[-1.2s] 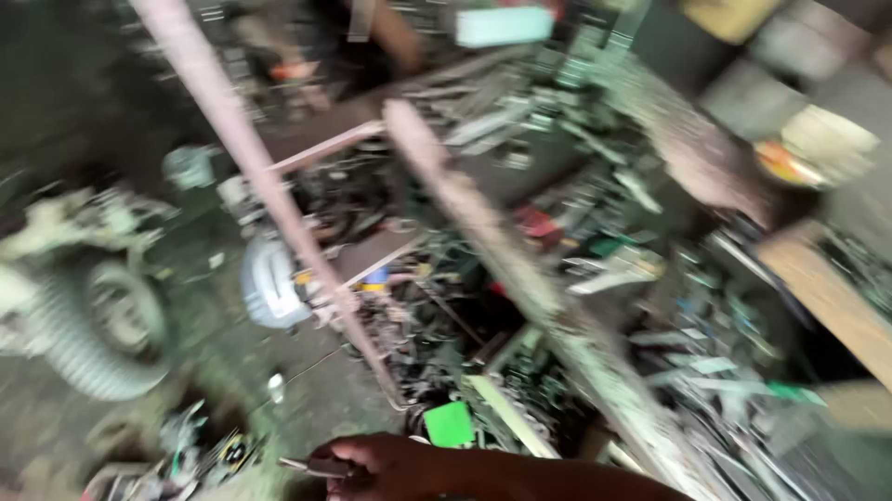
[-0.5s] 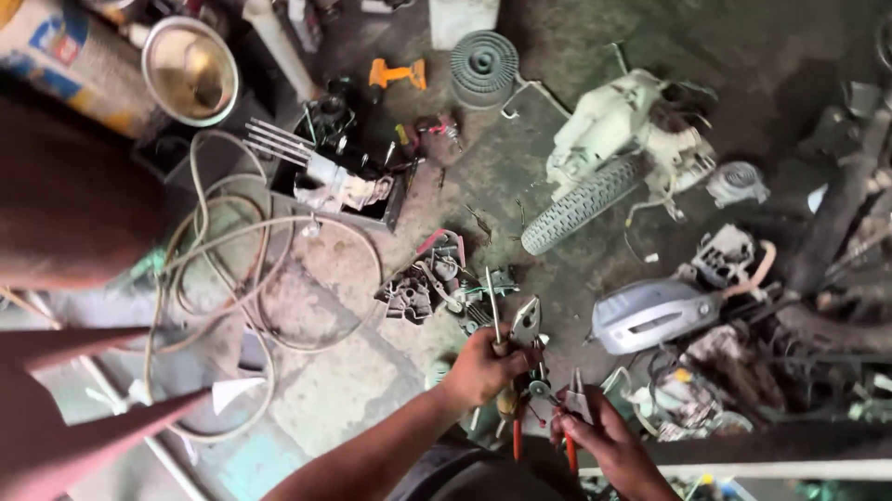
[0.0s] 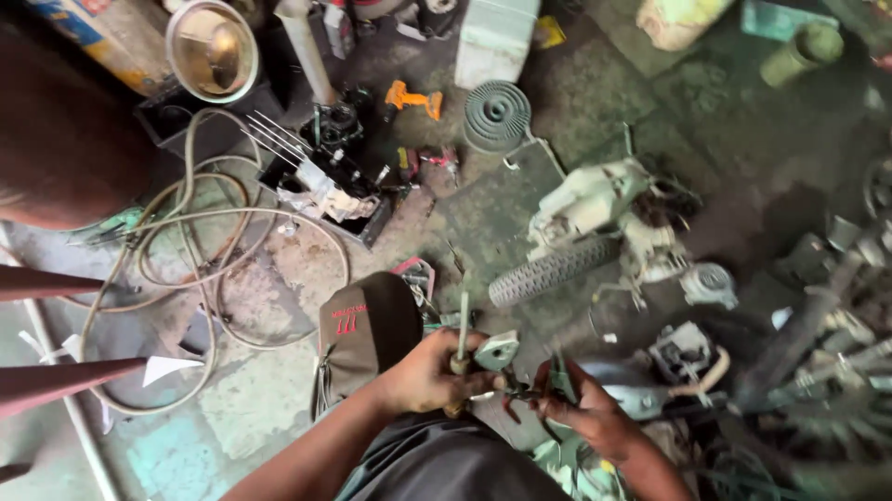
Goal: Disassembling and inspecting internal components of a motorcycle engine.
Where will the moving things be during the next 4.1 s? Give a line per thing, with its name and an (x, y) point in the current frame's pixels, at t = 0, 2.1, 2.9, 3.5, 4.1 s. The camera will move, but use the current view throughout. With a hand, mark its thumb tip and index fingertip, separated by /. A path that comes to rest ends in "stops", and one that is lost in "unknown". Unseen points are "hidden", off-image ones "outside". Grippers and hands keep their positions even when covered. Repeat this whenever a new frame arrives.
red-handled circlip pliers: (560, 383) hidden (449, 179) (441, 192) (438, 186)
dark thin-nosed pliers: (516, 390) hidden hidden hidden (430, 192)
grey combination pliers: (496, 352) hidden (474, 236) (466, 272) (475, 264)
yellow-handled screwdriver: (459, 369) hidden (496, 219) (482, 254) (493, 248)
round grey ribbed stool: (498, 114) (498, 114) (498, 114) (498, 114) (532, 178)
left hand: (499, 383)/(502, 372) (493, 92)/(482, 102) (478, 221)/(477, 225) (467, 258)/(466, 265) (478, 250)/(476, 255)

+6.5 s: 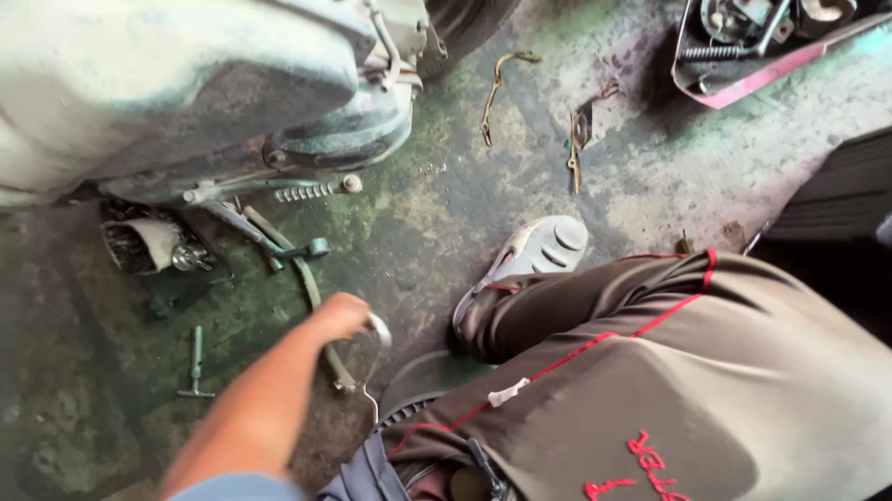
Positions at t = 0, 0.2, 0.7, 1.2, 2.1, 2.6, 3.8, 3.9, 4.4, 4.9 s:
red-handled circlip pliers: (738, 443) (738, 443) (738, 443) (738, 443) (738, 443) (738, 443) (780, 452) (807, 462) outside (871, 420)
grey combination pliers: hidden hidden outside (736, 240) (659, 231) stops
yellow-handled screwdriver: hidden hidden hidden (824, 262) (654, 311) stops
bent metal lever: (379, 334) (390, 303) (258, 288) hidden hidden hidden hidden hidden hidden hidden
left hand: (372, 319)/(372, 324) (363, 278)/(361, 285) (348, 213)/(368, 209) (466, 166)/(480, 160) (657, 285)/(684, 264) (673, 239)/(689, 213) (848, 211)/(859, 194) (869, 215)/(882, 199) outside outside

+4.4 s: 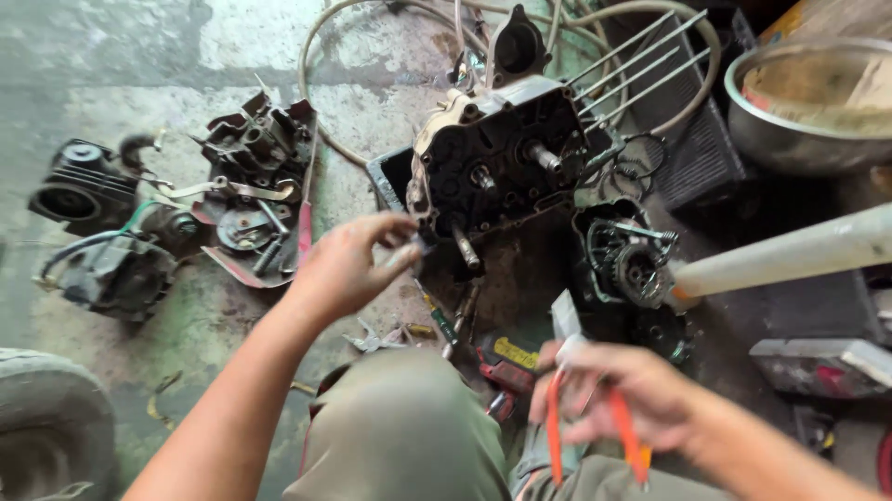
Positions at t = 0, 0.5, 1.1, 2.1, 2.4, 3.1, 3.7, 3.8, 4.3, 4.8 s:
red-handled circlip pliers: (576, 359) (528, 304) (497, 257) (485, 268) (484, 261) (488, 236) (495, 252) (497, 254) (492, 255) (498, 249)
left hand: (415, 253)/(409, 224) (443, 226)/(403, 145) (443, 223)/(405, 146) (443, 223)/(408, 148) (443, 223)/(408, 148) (443, 225)/(408, 149) (443, 227)/(408, 150) (443, 227)/(408, 150) (438, 236)/(403, 148) (436, 232)/(404, 149)
right hand: (573, 352)/(543, 354) (523, 309)/(515, 289) (497, 270)/(495, 237) (477, 276)/(488, 243) (474, 270)/(490, 238) (499, 256)/(486, 215) (499, 269)/(496, 229) (500, 270)/(502, 230) (496, 270)/(499, 232) (508, 263)/(498, 226)

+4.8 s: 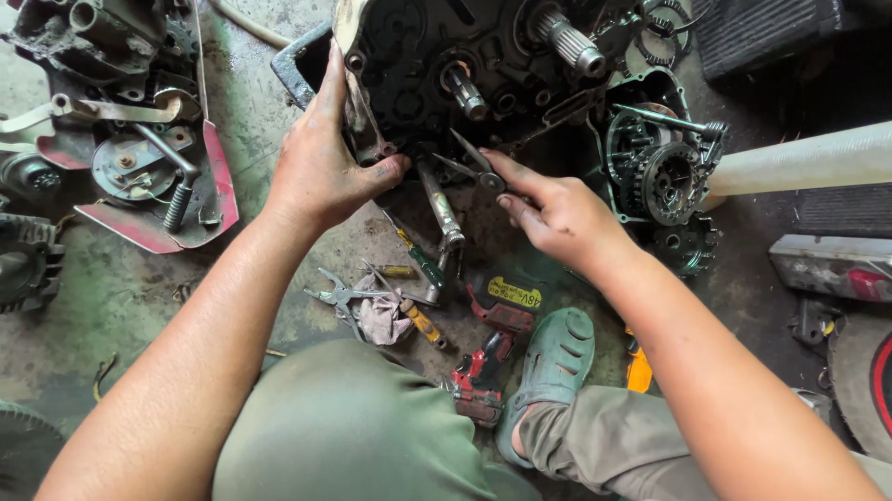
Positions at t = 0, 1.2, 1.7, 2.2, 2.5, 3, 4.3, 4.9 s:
red-handled circlip pliers: (489, 181) (479, 199) (475, 188) (468, 206) (469, 205) (539, 211) (541, 242) (539, 240)
yellow-handled screwdriver: (424, 324) (424, 324) (424, 324) (424, 324) (424, 324) (424, 324) outside (470, 29)
left hand: (398, 167)/(326, 35) (402, 167)/(331, 34) (400, 165)/(328, 34) (401, 164)/(327, 32) (400, 164)/(327, 32) (388, 184)/(328, 77) (413, 41)/outside (460, 68)/outside
right hand: (505, 205)/(489, 150) (489, 220)/(488, 164) (490, 220)/(477, 156) (468, 229)/(479, 178) (464, 231)/(474, 179) (540, 236)/(544, 187) (546, 263)/(545, 222) (545, 259)/(543, 218)

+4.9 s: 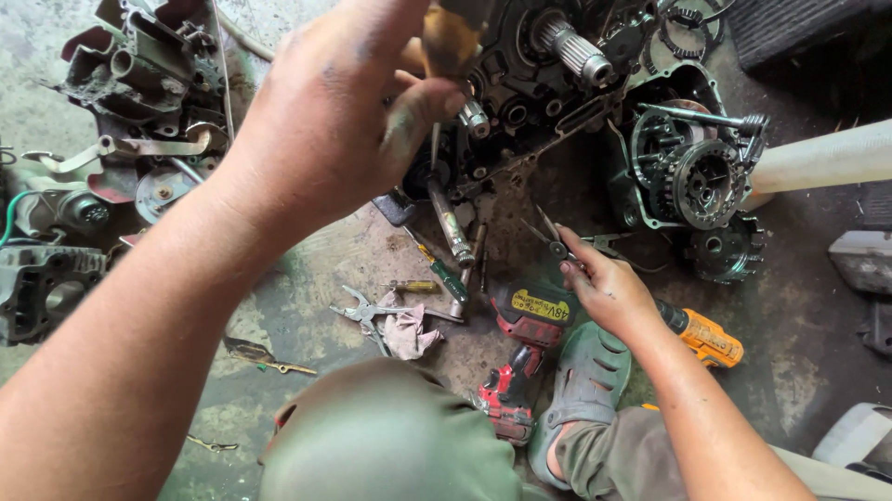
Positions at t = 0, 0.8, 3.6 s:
red-handled circlip pliers: (559, 250) (552, 251) (489, 219)
yellow-handled screwdriver: (449, 49) (479, 100) hidden
left hand: (445, 88)/outside (481, 147)/(554, 31) unknown
right hand: (566, 270)/(562, 227) (556, 270)/(556, 227) (484, 240)/(494, 187)

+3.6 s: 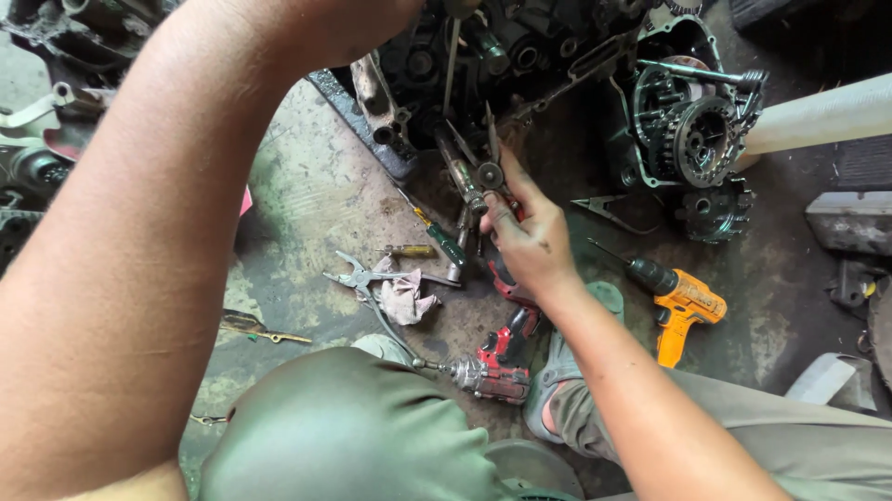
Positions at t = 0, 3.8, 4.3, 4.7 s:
red-handled circlip pliers: (491, 177) (459, 189) (479, 170) (480, 161)
yellow-handled screwdriver: hidden hidden (390, 1) (292, 131)
right hand: (486, 199)/(496, 143) (445, 235)/(466, 143) (465, 207)/(468, 137) (468, 194)/(459, 146)

